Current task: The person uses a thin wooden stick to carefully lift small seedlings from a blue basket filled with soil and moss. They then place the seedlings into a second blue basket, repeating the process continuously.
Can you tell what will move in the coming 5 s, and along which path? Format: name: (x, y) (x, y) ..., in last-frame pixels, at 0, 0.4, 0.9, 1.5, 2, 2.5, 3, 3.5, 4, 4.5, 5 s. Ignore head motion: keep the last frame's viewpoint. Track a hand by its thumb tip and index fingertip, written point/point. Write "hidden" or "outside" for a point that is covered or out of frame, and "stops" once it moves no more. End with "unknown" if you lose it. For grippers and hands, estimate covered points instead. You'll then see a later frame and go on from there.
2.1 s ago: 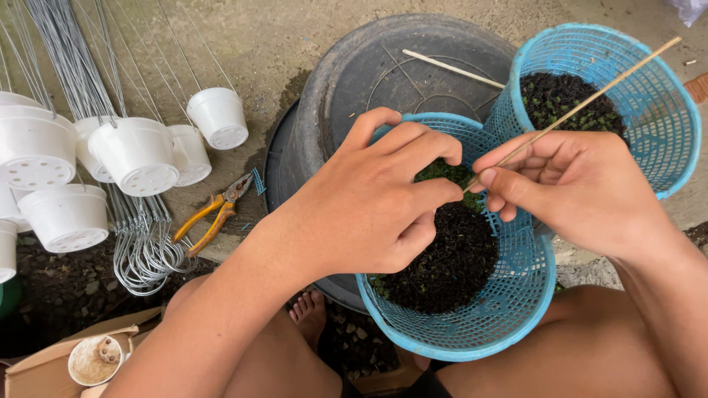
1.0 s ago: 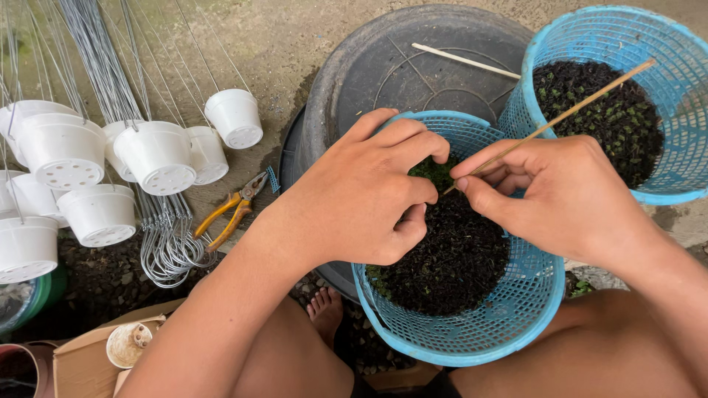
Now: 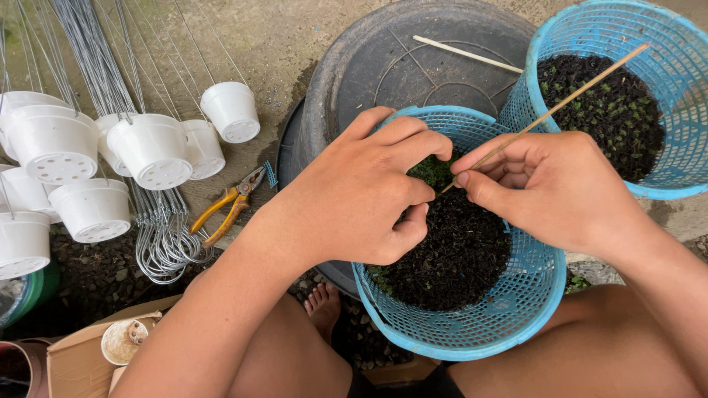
thin wooden stick: (544, 117) (541, 119) (545, 113) (604, 96) outside outside outside (676, 28) (661, 31) (665, 35) (678, 48)
left hand: (419, 217)/(414, 211) (418, 219)/(412, 213) (417, 213)/(429, 198) (435, 200)/(451, 182) (513, 163)/(539, 142) (613, 99)/(634, 85) (580, 71)/(592, 68) (563, 88)/(578, 65) (556, 79)/(564, 66) (552, 81)/(566, 68) (552, 78)/(572, 67)
right hand: (471, 185)/(461, 173) (470, 185)/(460, 174) (474, 180)/(463, 169) (504, 155)/(494, 148) (585, 121)/(572, 114) (676, 83)/(661, 76) (656, 64)/(646, 62) (613, 81)/(625, 67) (600, 82)/(610, 69) (602, 81)/(614, 70) (614, 83)/(611, 80)

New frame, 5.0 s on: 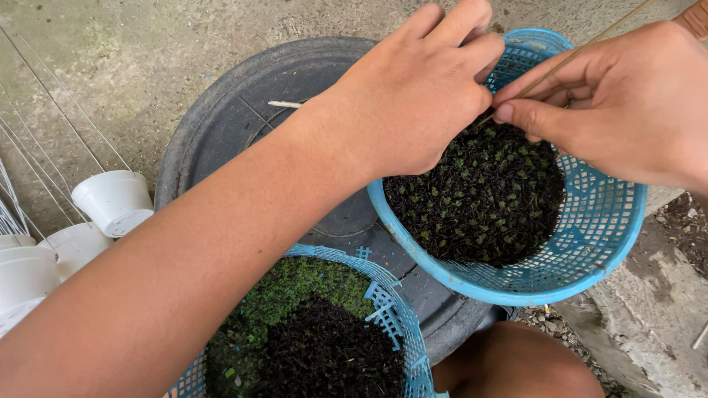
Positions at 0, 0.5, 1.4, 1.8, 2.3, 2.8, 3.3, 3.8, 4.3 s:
thin wooden stick: (566, 61) (587, 56) (587, 52) (582, 49) outside outside outside outside (469, 232)
left hand: (438, 116)/(456, 101) (439, 124)/(454, 116) (450, 130)/(474, 131) (446, 131)/(471, 133) (400, 131)/(382, 107) outside outside (151, 329)/(118, 269) (284, 301)/(295, 287)
right hand: (508, 108)/(507, 102) (517, 118)/(515, 101) (517, 123)/(518, 102) (519, 127)/(522, 106) (694, 125)/(698, 98) outside outside outside (383, 274)/(379, 262)

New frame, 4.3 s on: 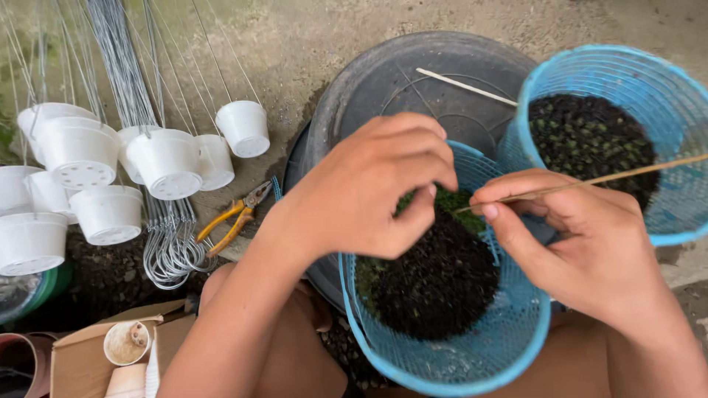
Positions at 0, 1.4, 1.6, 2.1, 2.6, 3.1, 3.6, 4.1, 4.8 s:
thin wooden stick: (586, 182) (566, 211) (561, 209) (562, 208) (564, 208) (559, 202) (559, 201) (556, 198) (556, 196)
left hand: (428, 198)/(440, 189) (434, 223)/(422, 210) (433, 224)/(421, 212) (431, 224)/(415, 213) (430, 239)/(422, 226) (428, 234)/(423, 227) (427, 236)/(422, 227) (426, 232)/(418, 226) (423, 239)/(417, 230)
right hand: (495, 209)/(494, 200) (505, 227)/(504, 207) (498, 226)/(497, 207) (498, 224)/(497, 204) (494, 233)/(493, 213) (493, 228)/(489, 208) (493, 228)/(492, 206) stops

